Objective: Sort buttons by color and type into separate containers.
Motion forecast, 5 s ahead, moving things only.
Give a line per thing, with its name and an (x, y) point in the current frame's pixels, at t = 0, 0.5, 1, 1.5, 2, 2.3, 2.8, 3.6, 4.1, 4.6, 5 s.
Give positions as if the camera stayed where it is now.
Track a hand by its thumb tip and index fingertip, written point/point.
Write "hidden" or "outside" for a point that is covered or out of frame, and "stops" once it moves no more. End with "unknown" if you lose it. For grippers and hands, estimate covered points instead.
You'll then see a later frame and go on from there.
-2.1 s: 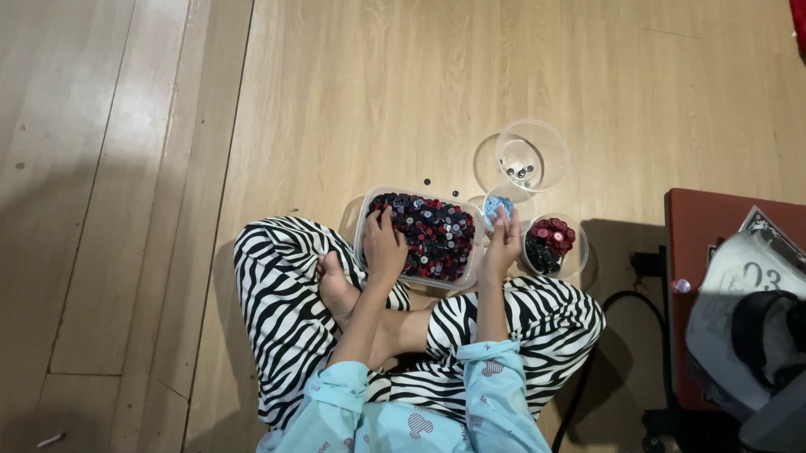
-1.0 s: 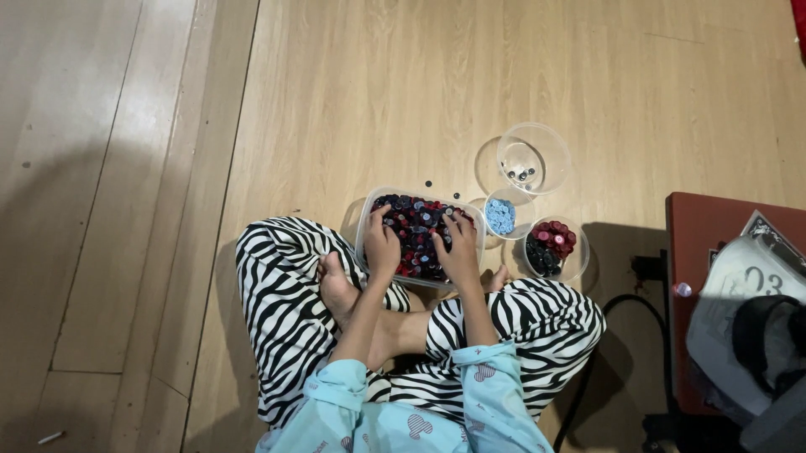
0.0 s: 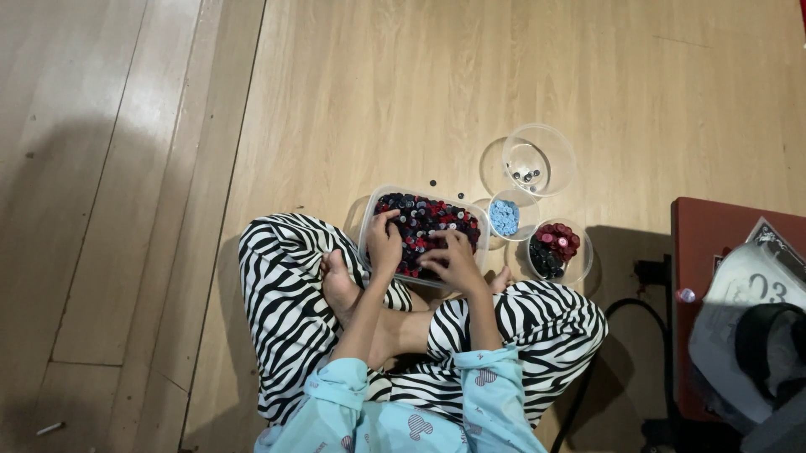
left hand: (390, 224)/(400, 211) (390, 223)/(400, 212) (427, 255)/(414, 228) (403, 229)/(398, 210) (433, 259)/(419, 259) (432, 244)/(421, 254) (432, 258)/(422, 255) (417, 224)/(421, 225) (404, 227)/(406, 205) (403, 236)/(412, 237) (406, 228)/(407, 221)
right hand: (421, 265)/(423, 261) (422, 274)/(422, 262) (436, 240)/(436, 235) (500, 221)/(506, 220) (504, 222)/(511, 214) (503, 222)/(507, 214) (497, 223)/(498, 214) (436, 234)/(431, 227) (444, 243)/(439, 236) (438, 252)/(433, 248) (434, 267)/(432, 262)

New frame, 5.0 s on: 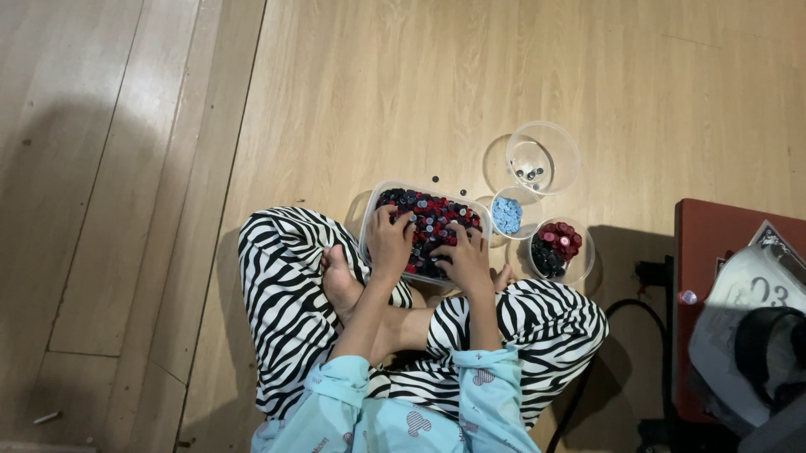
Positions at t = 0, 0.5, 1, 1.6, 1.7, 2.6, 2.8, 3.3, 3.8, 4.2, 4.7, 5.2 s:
clear rectangular tub of mixed buttons: (426, 233) (426, 233) (426, 233) (426, 233) (426, 233) (426, 233) (426, 233) (426, 233) (426, 233) (426, 233) (432, 236) (443, 222)
left hand: (409, 225)/(410, 218) (412, 224)/(409, 222) (419, 217)/(413, 220) (434, 227)/(431, 233) (424, 221)/(427, 223) (411, 214)/(411, 196) (420, 218)/(413, 199) (417, 229)/(415, 225) (415, 227)/(417, 222) (419, 230)/(422, 221) (380, 216)/(380, 197) (404, 213)/(397, 191)
right hand: (436, 264)/(435, 259) (441, 234)/(438, 235) (508, 219)/(523, 212) (442, 230)/(441, 227) (465, 225)/(464, 224) (435, 251)/(448, 226) (417, 263)/(417, 238) (455, 245)/(466, 229) (438, 260)/(453, 244) (448, 267)/(450, 249) (463, 248)/(455, 241) (465, 242)/(466, 230)

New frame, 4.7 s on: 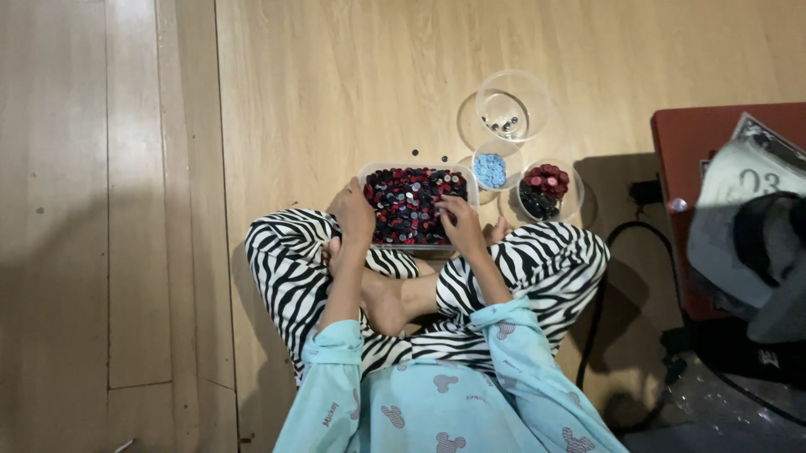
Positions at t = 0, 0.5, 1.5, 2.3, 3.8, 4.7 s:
clear rectangular tub of mixed buttons: (416, 206) (418, 190) (418, 216) stops
left hand: (361, 201)/(355, 183) (377, 192)/(364, 172) (394, 209)/(397, 195) (415, 226)/(411, 223) (419, 211)/(420, 214) (405, 229)/(400, 226)
right hand: (443, 211)/(434, 205) (445, 204)/(443, 192) (472, 191)/(464, 183) (441, 233)/(442, 227) (418, 226)/(422, 217) (420, 231)/(422, 228)

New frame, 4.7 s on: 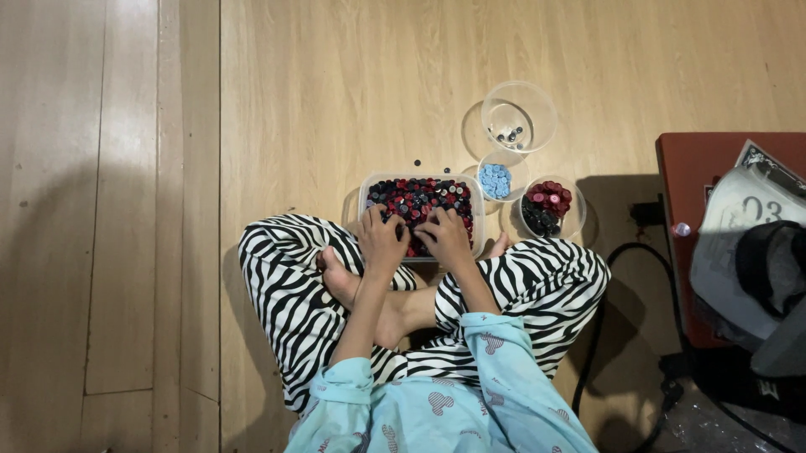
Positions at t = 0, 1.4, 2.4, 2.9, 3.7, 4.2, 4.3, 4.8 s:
small light blue button: hidden hidden hidden hidden hidden (441, 207) (462, 201) hidden
left hand: (404, 230)/(399, 227) (390, 222)/(390, 197) (401, 222)/(391, 203) (391, 220)/(403, 204) (401, 222)/(390, 214) (401, 215)/(406, 208) (392, 220)/(400, 204) (394, 223)/(387, 202)
right hand: (418, 234)/(419, 231) (414, 235)/(438, 204) (437, 206)/(430, 194) (443, 218)/(433, 212) (428, 216)/(431, 215) (445, 203)/(448, 208) (466, 199)/(461, 205) (498, 195)/(498, 192)

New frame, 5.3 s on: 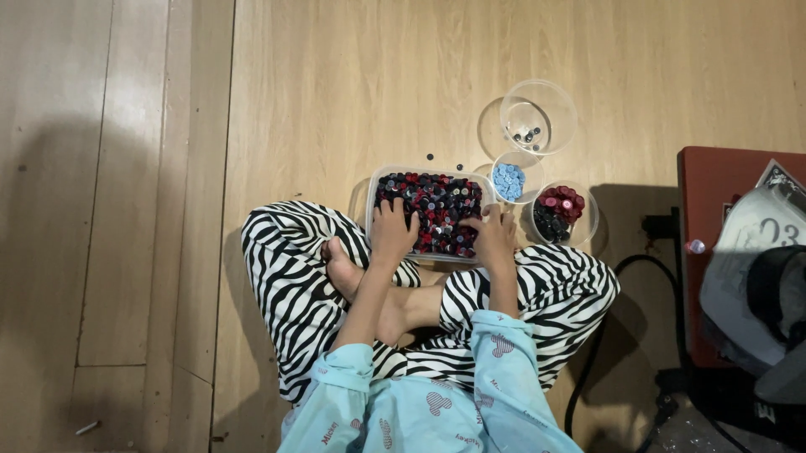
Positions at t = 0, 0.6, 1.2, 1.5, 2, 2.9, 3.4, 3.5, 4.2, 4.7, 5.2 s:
left hand: (415, 213)/(401, 202) (433, 245)/(408, 204) (431, 223)/(409, 205) (421, 213)/(411, 200) (394, 209)/(405, 191) (406, 202)/(404, 190) (404, 210)/(401, 188) (402, 209)/(402, 188) (395, 210)/(398, 189) (403, 197)/(399, 188) (398, 204)/(399, 190)
right hand: (481, 233)/(462, 230) (441, 237)/(468, 223) (456, 207)/(450, 212) (465, 196)/(446, 197) (477, 196)/(454, 190) (431, 214)/(447, 193) (430, 214)/(423, 215) (450, 207)/(446, 201) (426, 218)/(444, 210) (401, 251)/(393, 222) (427, 242)/(421, 234)

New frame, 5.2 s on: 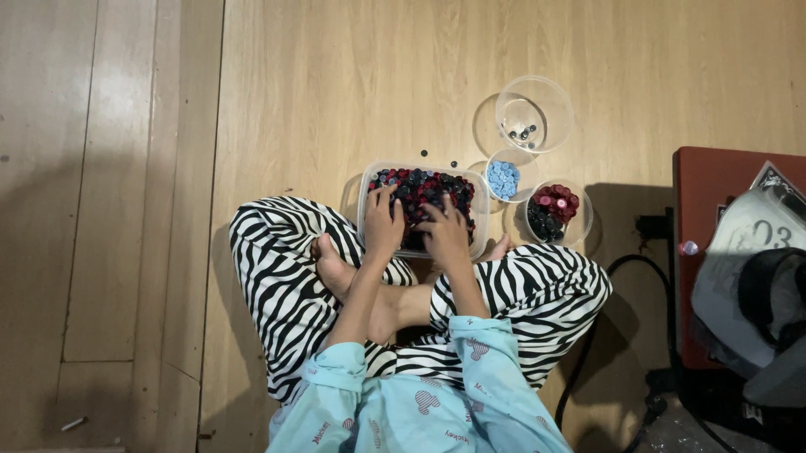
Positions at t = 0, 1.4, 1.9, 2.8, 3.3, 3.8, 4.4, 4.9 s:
left hand: (396, 200)/(397, 186) (411, 211)/(395, 184) (421, 222)/(407, 193) (458, 237)/(469, 203) (408, 222)/(406, 215) (418, 214)/(410, 212) (419, 210)/(417, 193) (403, 211)/(383, 180)
right hand: (424, 239)/(418, 231) (450, 216)/(453, 216) (571, 199)/(573, 199) (508, 190)/(504, 182) (502, 192)/(495, 185) (489, 196)/(482, 189) (506, 192)/(497, 190) (571, 196)/(561, 202)

